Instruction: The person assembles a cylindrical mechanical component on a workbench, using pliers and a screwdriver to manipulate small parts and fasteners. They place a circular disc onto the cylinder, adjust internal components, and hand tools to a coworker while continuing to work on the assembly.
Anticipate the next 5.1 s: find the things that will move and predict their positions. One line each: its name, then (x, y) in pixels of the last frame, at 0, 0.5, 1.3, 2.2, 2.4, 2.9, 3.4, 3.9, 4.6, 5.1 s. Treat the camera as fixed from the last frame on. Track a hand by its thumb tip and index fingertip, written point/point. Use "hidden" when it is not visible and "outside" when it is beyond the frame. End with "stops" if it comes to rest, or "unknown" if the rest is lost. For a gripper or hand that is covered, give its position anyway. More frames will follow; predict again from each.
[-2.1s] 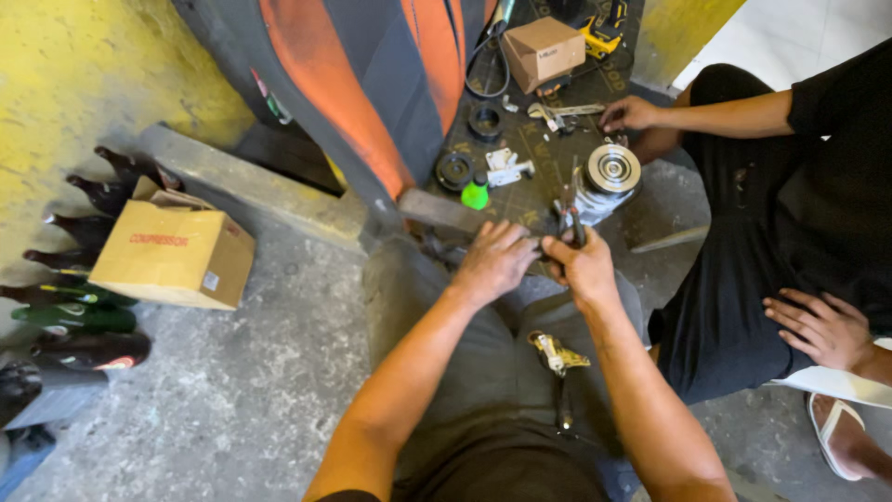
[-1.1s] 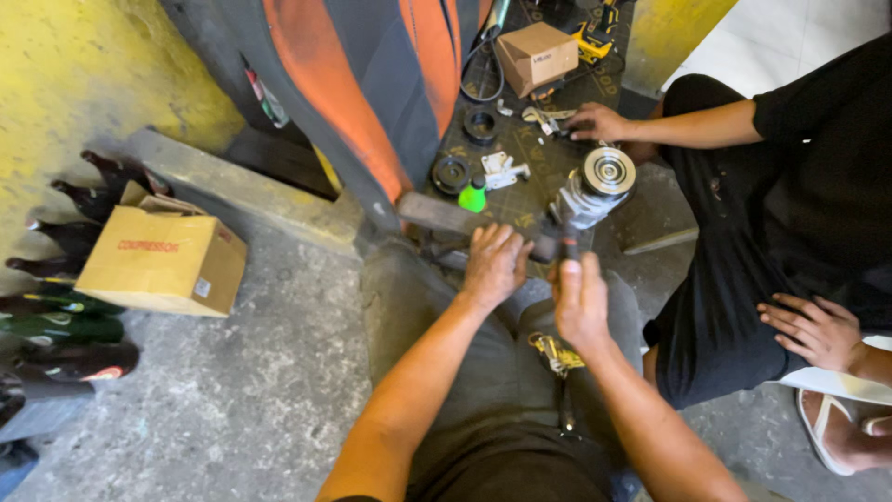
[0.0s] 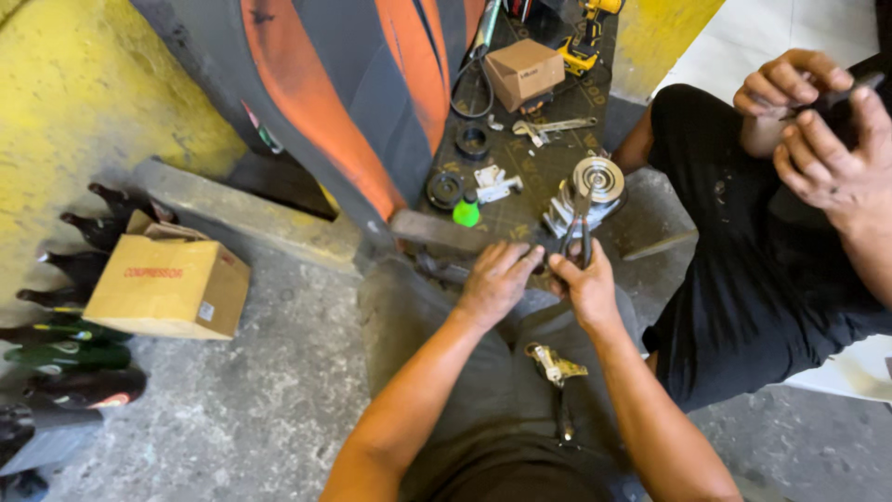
long-nose snap ring pliers: (580, 227) (575, 229) (569, 238) (564, 246) (552, 237) (629, 233) (676, 238) (673, 238) (672, 235) (658, 236)
left hand: (523, 270)/(540, 249) (528, 252)/(519, 254) (522, 256)/(515, 254) (524, 254)/(514, 257) (523, 253)/(514, 255) (558, 236)/(551, 240) (606, 197)/(602, 198) (652, 186)/(670, 173) (613, 189)/(607, 194) (627, 181)/(660, 159)
right hand: (556, 255)/(572, 257) (560, 260)/(563, 247) (564, 267)/(564, 280) (564, 264)/(560, 284) (554, 265)/(555, 284) (596, 250)/(597, 256) (637, 246)/(641, 256) (641, 256)/(643, 265) (637, 254)/(639, 261) (640, 251)/(633, 259)

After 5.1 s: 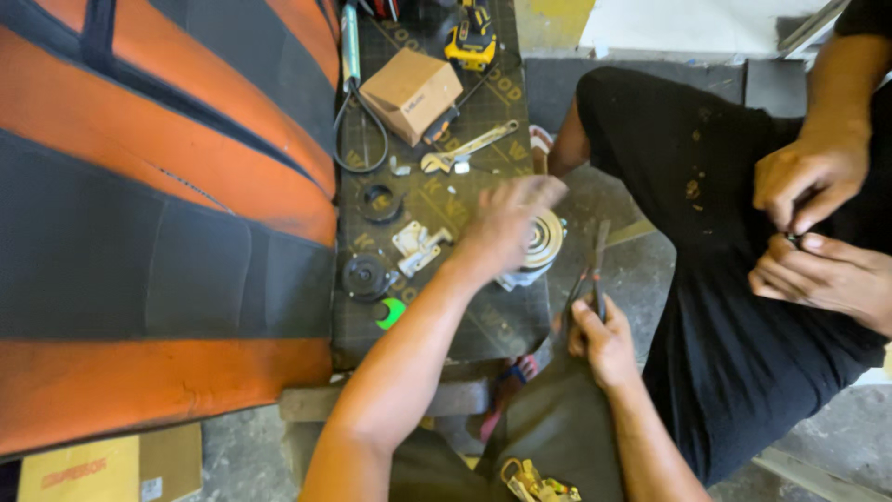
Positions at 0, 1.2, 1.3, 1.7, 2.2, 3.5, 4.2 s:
long-nose snap ring pliers: (592, 275) (564, 219) (564, 216) (562, 214) (559, 214) (552, 208) (549, 208)
left hand: (529, 230)/(559, 189) (529, 240)/(536, 220) (526, 240)/(532, 223) (522, 243)/(530, 229) (524, 246)/(528, 232) (523, 250)/(531, 237) (510, 244)/(529, 237)
right hand: (576, 303)/(572, 313) (609, 196)/(624, 151) (610, 198)/(624, 151) (607, 197)/(617, 151) (603, 196)/(610, 149) (583, 168)/(585, 137) (572, 164)/(575, 138)

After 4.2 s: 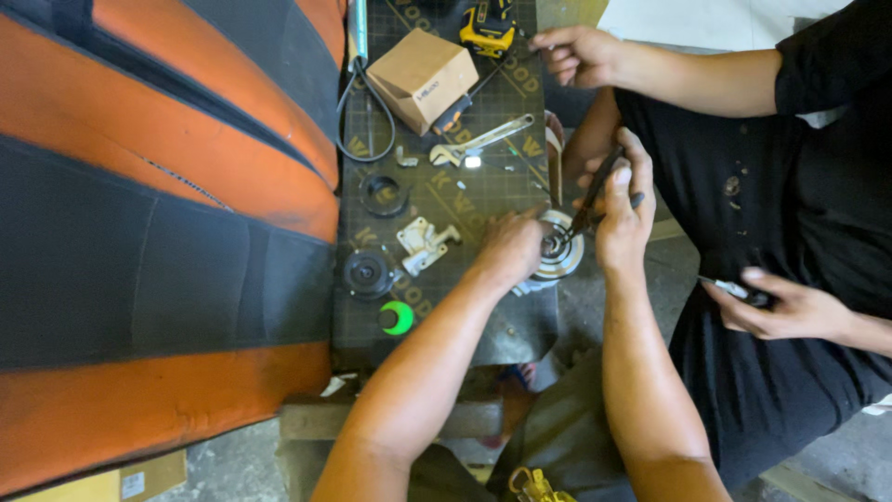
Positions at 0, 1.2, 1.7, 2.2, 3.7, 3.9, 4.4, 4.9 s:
long-nose snap ring pliers: (585, 212) (596, 231) (599, 233) stops
left hand: (532, 242)/(553, 235) (554, 246)/(534, 230) (558, 249)/(550, 234) (549, 252)/(549, 236) (556, 256)/(557, 225) (552, 259)/(560, 221) (559, 260)/(562, 241) (557, 260)/(563, 239)
right hand: (621, 167)/(623, 135) (642, 206)/(636, 178) (650, 198)/(642, 184) (653, 202)/(644, 190) (655, 208)/(646, 195) (641, 207)/(635, 181) (614, 209)/(621, 173) (619, 231)/(633, 200)

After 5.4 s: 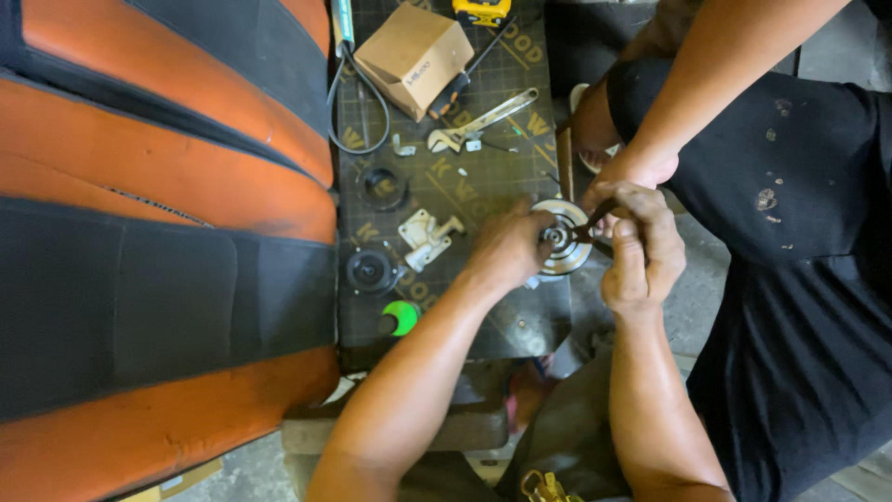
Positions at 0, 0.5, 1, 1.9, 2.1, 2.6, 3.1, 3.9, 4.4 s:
long-nose snap ring pliers: (587, 231) (592, 233) (596, 228) (679, 232) (636, 257) (622, 256) (622, 249) (481, 182) (348, 142)
silver compressor with round pulley: (557, 240) (559, 241) (561, 243) (560, 248) (556, 247) (565, 247) (560, 247) (533, 251) (533, 251)
left hand: (548, 245)/(551, 223) (549, 248)/(553, 221) (549, 249)/(555, 224) (550, 254)/(554, 231) (550, 254)/(552, 231) (555, 271)/(556, 214) (551, 273)/(547, 219) (513, 193)/(496, 173) (382, 155)/(355, 146)
right hand: (621, 220)/(616, 196) (645, 219)/(649, 187) (611, 225)/(620, 192) (677, 238)/(689, 197) (710, 264)/(764, 220) (737, 212)/(700, 222) (732, 212)/(706, 215) (574, 325)/(585, 260) (451, 375)/(433, 357)

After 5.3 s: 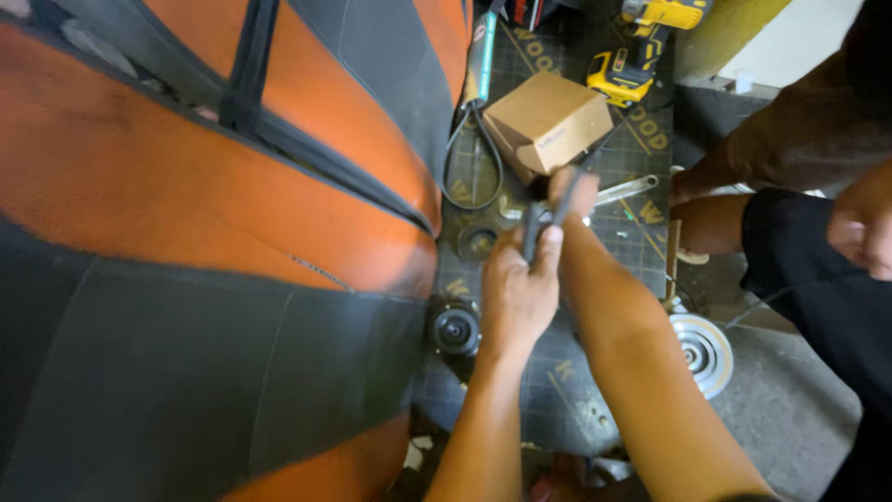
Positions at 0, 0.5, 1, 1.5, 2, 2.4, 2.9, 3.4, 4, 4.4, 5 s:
long-nose snap ring pliers: (544, 230) (718, 395) outside outside outside outside outside outside (835, 344) outside outside
orange and black screwdriver: (675, 295) (739, 401) outside (866, 428) (858, 334) (860, 337) (875, 350) (840, 334) (802, 347) (860, 359) outside
left hand: (553, 233)/(546, 231) (727, 358)/(745, 308) outside (792, 393)/(761, 334) (874, 308)/(833, 305) (884, 323)/(833, 312) (886, 332)/(860, 322) (837, 312)/(819, 306) (826, 326)/(800, 300) (870, 338)/(834, 326) outside/(867, 376)
right hand: (562, 164)/(578, 176) (741, 363)/(688, 356) outside outside outside outside outside outside outside/(848, 331) outside outside

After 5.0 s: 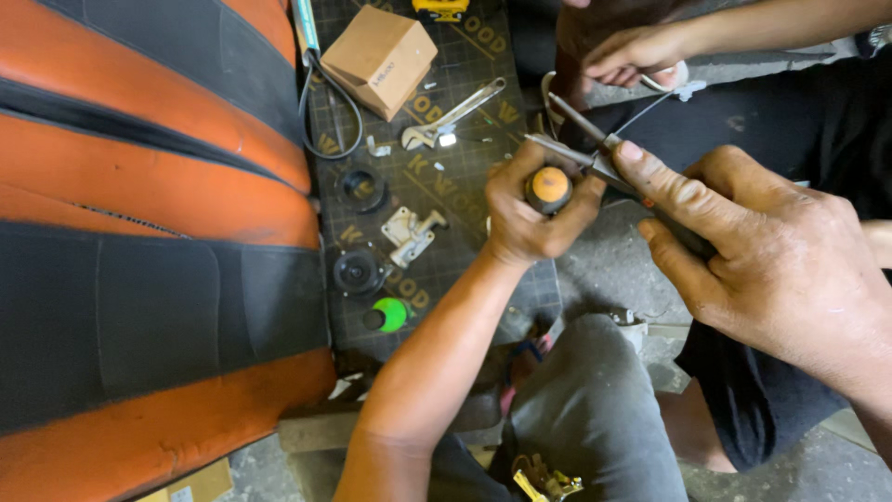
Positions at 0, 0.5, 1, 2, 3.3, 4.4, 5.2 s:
long-nose snap ring pliers: (616, 167) (570, 209) (585, 267) hidden (637, 306) (434, 88) outside
orange and black screwdriver: (549, 190) (565, 217) (569, 240) (545, 313) (421, 120) (450, 124) (461, 117)
left hand: (597, 179)/(570, 178) (624, 231)/(595, 207) (612, 236)/(580, 233) (587, 292)/(565, 288) (463, 93)/(446, 104) (493, 100)/(477, 94) (494, 92)/(480, 108)
right hand: (643, 231)/(626, 149) (656, 254)/(567, 201) (649, 291)/(565, 271) (611, 374)/(542, 347) (663, 337)/(641, 298) (515, 114)/(407, 78) (450, 13)/outside

